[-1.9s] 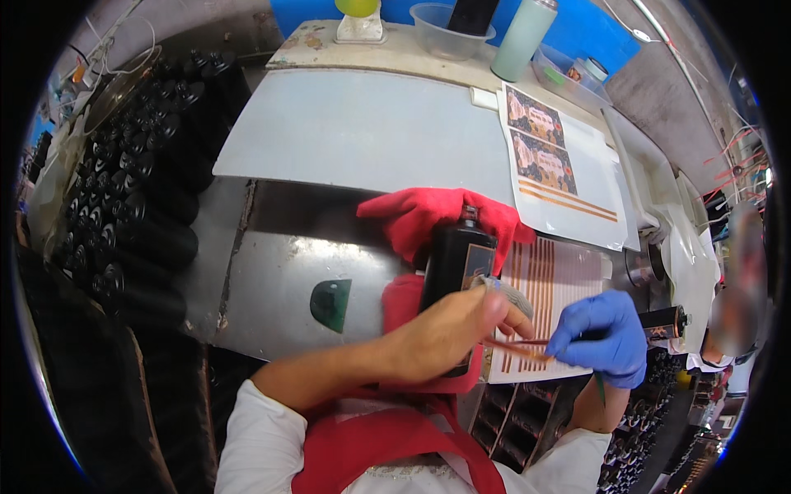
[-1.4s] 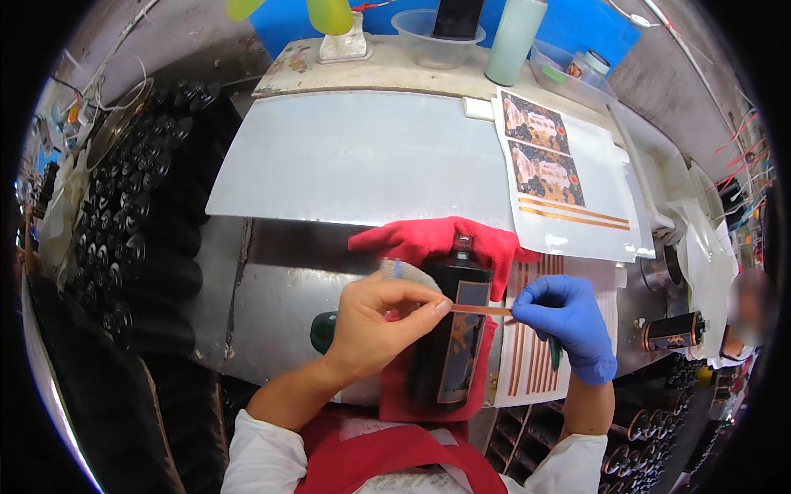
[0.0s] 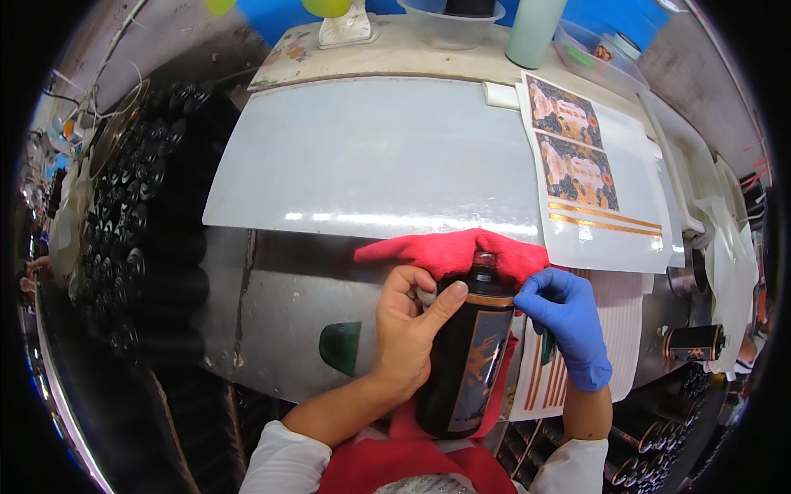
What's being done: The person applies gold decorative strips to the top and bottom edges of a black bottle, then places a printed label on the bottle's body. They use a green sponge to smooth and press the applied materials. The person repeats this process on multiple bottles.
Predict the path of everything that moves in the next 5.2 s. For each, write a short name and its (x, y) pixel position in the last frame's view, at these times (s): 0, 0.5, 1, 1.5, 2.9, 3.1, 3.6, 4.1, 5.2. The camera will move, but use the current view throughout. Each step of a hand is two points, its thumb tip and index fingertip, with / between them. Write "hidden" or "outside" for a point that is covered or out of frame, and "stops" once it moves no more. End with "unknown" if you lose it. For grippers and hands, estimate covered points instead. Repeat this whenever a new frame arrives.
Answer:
black bottle with printed label: (466, 352) (471, 356) (451, 347) (453, 347) (466, 353) stops
gold decorative strip: (488, 300) (482, 289) (479, 289) (473, 290) (472, 293) (477, 294) (484, 293) (470, 287) (483, 290)
green smoothing pad: (548, 346) (549, 340) (574, 344) (558, 342) (563, 344) (571, 344) (568, 352) (547, 335) (536, 338)
left hand: (457, 287)/(430, 285) (463, 340)/(438, 312) (440, 437)/(412, 356) (436, 438)/(415, 365) (429, 375)/(386, 306) (457, 289)/(417, 222) (476, 289)/(433, 213) stops
right hand: (518, 301)/(520, 299) (520, 295)/(520, 293) (539, 306)/(536, 306) (524, 301)/(518, 301) (540, 291)/(532, 296) (571, 282)/(552, 298) (568, 292)/(551, 307) (560, 327)/(553, 297) (549, 327)/(542, 297)

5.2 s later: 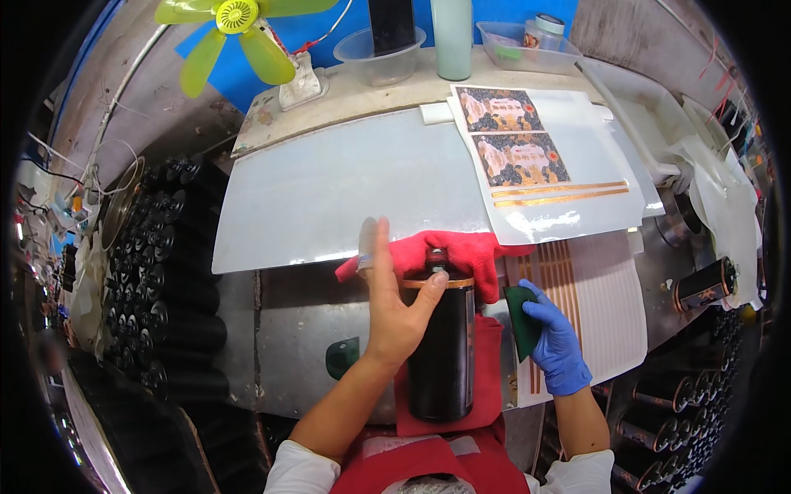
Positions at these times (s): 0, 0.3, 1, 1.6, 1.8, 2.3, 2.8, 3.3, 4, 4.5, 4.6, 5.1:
gold decorative strip: (450, 284) (448, 284) (448, 283) (444, 280) (418, 276) (445, 273) (442, 275) (442, 291) (444, 287) (437, 288) (440, 290) (444, 280)
green smoothing pad: (522, 321) (516, 321) (517, 320) (541, 314) (440, 273) (504, 300) (495, 303) (512, 310) (490, 333) (515, 322) (520, 314) (485, 297)
left hand: (435, 277)/(384, 225) (435, 280)/(382, 224) (442, 282)/(389, 226) (481, 382)/(425, 304) (467, 412)/(473, 374) (440, 420)/(399, 359) (445, 419)/(417, 362) (432, 428)/(400, 357) (434, 283)/(413, 234) (438, 333)/(399, 263) (457, 404)/(442, 338) (454, 411)/(470, 391)
right hand: (530, 308)/(520, 282) (524, 310)/(514, 286) (524, 318)/(516, 289) (544, 303)/(544, 273) (451, 283)/(458, 245) (506, 287)/(515, 260) (500, 296)/(507, 269) (526, 288)/(520, 278) (477, 285)/(470, 275) (514, 287)/(498, 276) (530, 294)/(520, 275) (483, 289)/(500, 259)

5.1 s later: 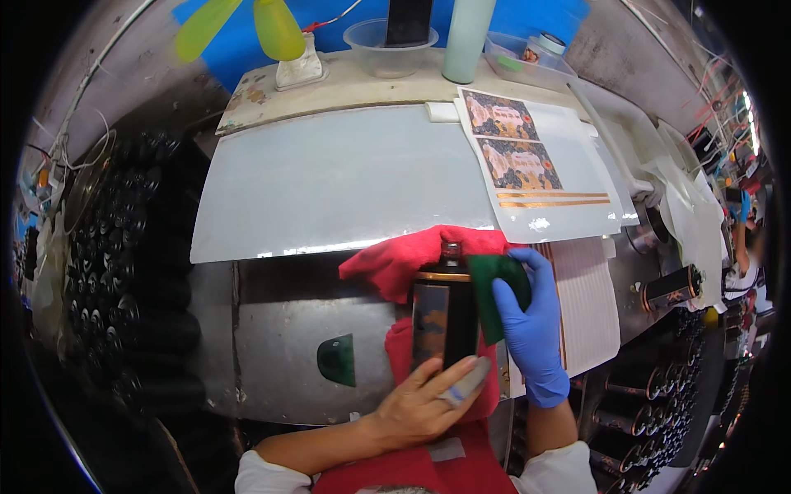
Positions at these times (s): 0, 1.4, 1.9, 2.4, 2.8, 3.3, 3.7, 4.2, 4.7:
black bottle with printed label: (444, 324) (434, 338) (457, 333) (442, 336) (436, 339) (451, 338) stops
gold decorative strip: (444, 277) (428, 282) (444, 278) (440, 283) (436, 281) (447, 273) (448, 270) (450, 260) (450, 260)
gold decorative strip: (554, 204) (554, 204) (554, 204) (545, 204) (561, 217) (538, 218) (562, 286) (467, 466) (463, 411)
green smoothing pad: (494, 293) (487, 300) (516, 326) (596, 262) (597, 303) (582, 289) (588, 356) (551, 466) (539, 432)
left hand: (458, 406)/(475, 384) (453, 422)/(430, 358) (491, 378)/(473, 288) (433, 434)/(398, 354) (426, 393)/(399, 349) (448, 396)/(422, 355) (452, 410)/(428, 363) (449, 465)/(452, 462) (424, 410)/(422, 407)
right hand: (494, 285)/(507, 257) (495, 289)/(505, 264) (525, 312)/(526, 294) (609, 230)/(606, 207) (608, 271)/(613, 265) (573, 248)/(568, 249) (571, 312)/(569, 307) (514, 451)/(506, 439) (510, 399)/(510, 396)

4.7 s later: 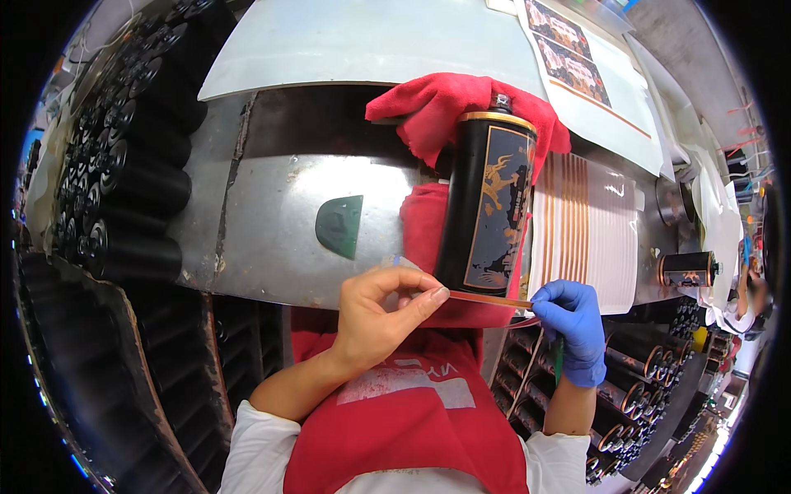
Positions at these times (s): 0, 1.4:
green smoothing pad: (559, 358) (547, 337)
left hand: (438, 294)/(435, 290) (434, 288)/(416, 266)
right hand: (534, 308)/(533, 305) (517, 293)/(513, 291)

